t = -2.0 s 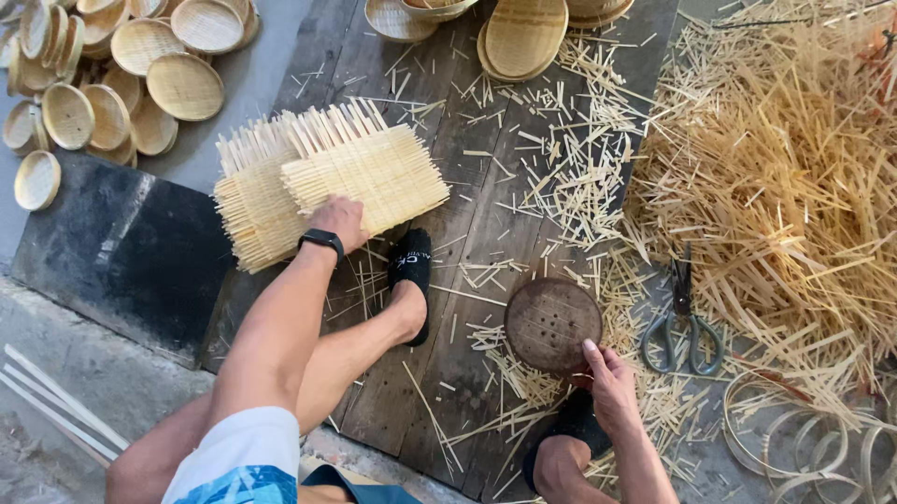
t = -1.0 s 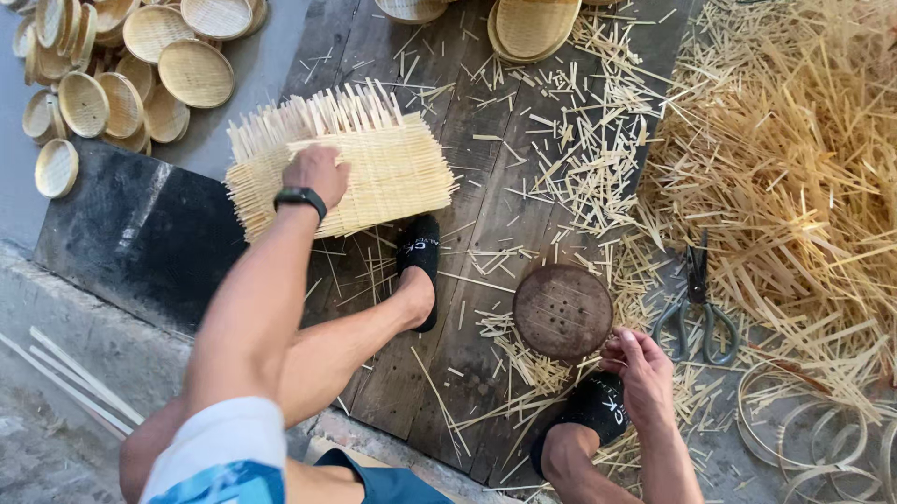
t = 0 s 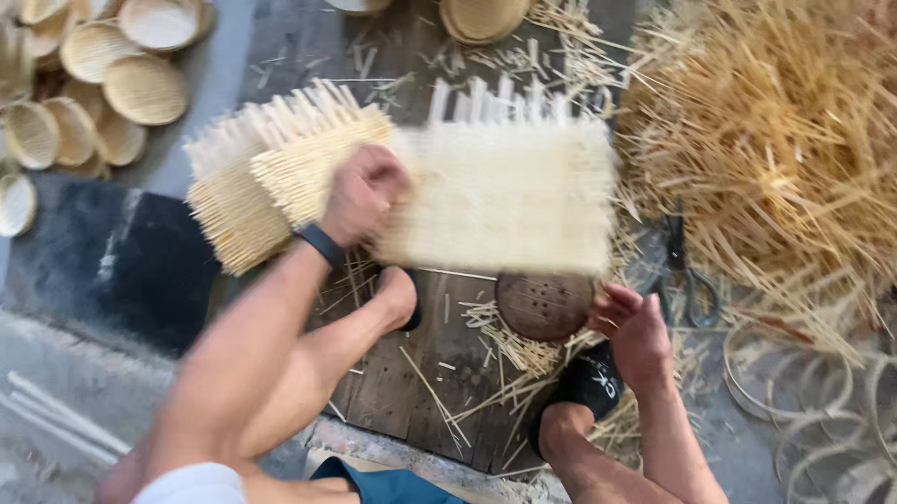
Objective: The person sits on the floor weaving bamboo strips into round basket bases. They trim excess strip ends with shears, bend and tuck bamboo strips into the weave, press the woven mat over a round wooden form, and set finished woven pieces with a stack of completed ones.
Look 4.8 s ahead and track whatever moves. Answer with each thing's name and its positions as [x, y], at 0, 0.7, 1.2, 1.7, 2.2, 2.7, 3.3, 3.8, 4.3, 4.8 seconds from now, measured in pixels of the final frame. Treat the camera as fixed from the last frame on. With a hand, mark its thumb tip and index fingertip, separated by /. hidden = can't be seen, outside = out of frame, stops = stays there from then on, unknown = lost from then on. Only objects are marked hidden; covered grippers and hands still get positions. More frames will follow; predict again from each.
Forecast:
woven bamboo mat: [498, 193] [555, 298] [557, 301] [539, 297] [531, 282] stops
thin bamboo ring: [782, 370] [782, 370] [782, 370] [782, 370] [790, 399] [795, 402] [657, 452] [579, 427] [526, 326] [529, 338]
left hand: [401, 179]/[400, 177] [493, 289]/[490, 278] [537, 354]/[532, 357] [500, 340]/[500, 336] [510, 351]/[510, 357] [594, 366]/[598, 372] [580, 300]/[610, 324] [509, 209]/[520, 282] [480, 208]/[479, 243] [504, 230]/[503, 257]
right hand: [650, 300]/[611, 292] [591, 316]/[595, 304] [592, 320]/[597, 307] [565, 308]/[569, 302] [723, 396]/[725, 395] [813, 439]/[790, 432] [639, 331]/[637, 315] [529, 285]/[530, 272] [609, 216]/[595, 256] [604, 238]/[592, 286]

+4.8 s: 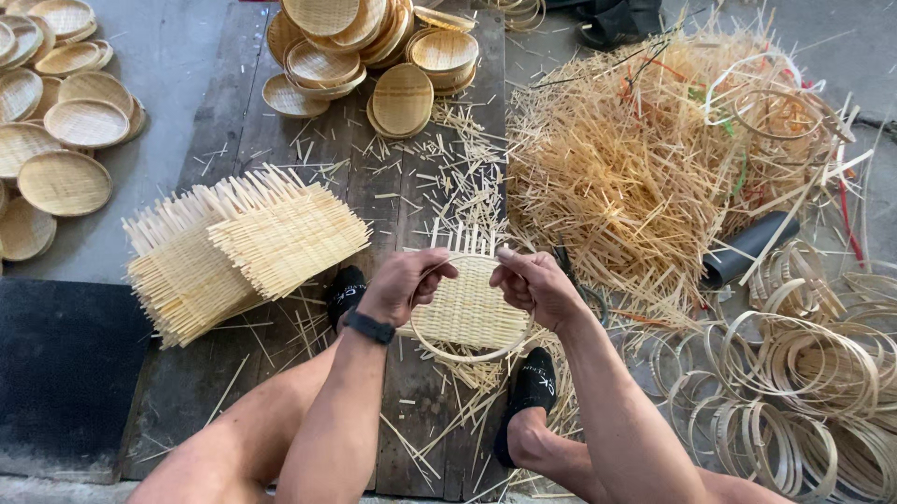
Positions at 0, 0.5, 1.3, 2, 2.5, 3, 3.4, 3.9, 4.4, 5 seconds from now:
thin bamboo ring: [471, 308] [468, 325] [467, 304] [470, 333] [468, 310] [460, 310] [456, 307] [456, 308] [461, 307] [466, 311]
left hand: [439, 253]/[441, 272] [426, 266]/[437, 288] [415, 265]/[428, 280] [429, 284]/[437, 300] [422, 279]/[431, 290] [424, 297]/[420, 291] [417, 307]/[410, 305] [419, 306]/[415, 303] [425, 305]/[418, 301] [459, 272]/[458, 267]
right hand: [507, 248]/[505, 281] [494, 271]/[495, 303] [510, 288]/[509, 283] [501, 283]/[506, 306] [511, 288]/[508, 297] [501, 309]/[504, 299] [494, 294]/[495, 290] [494, 294]/[498, 290] [499, 297]/[504, 292] [449, 364]/[450, 302]

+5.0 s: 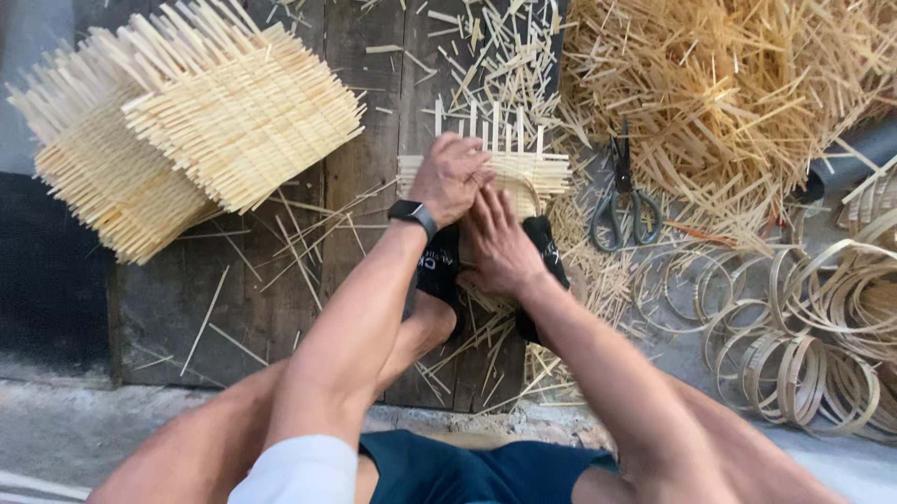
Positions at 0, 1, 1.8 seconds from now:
woven bamboo mat: [488, 199] [485, 218] [507, 216]
left hand: [486, 165]/[485, 156] [477, 166]/[471, 176] [469, 240]/[466, 218]
right hand: [466, 277]/[471, 202] [492, 165]/[500, 180] [600, 223]/[631, 200]

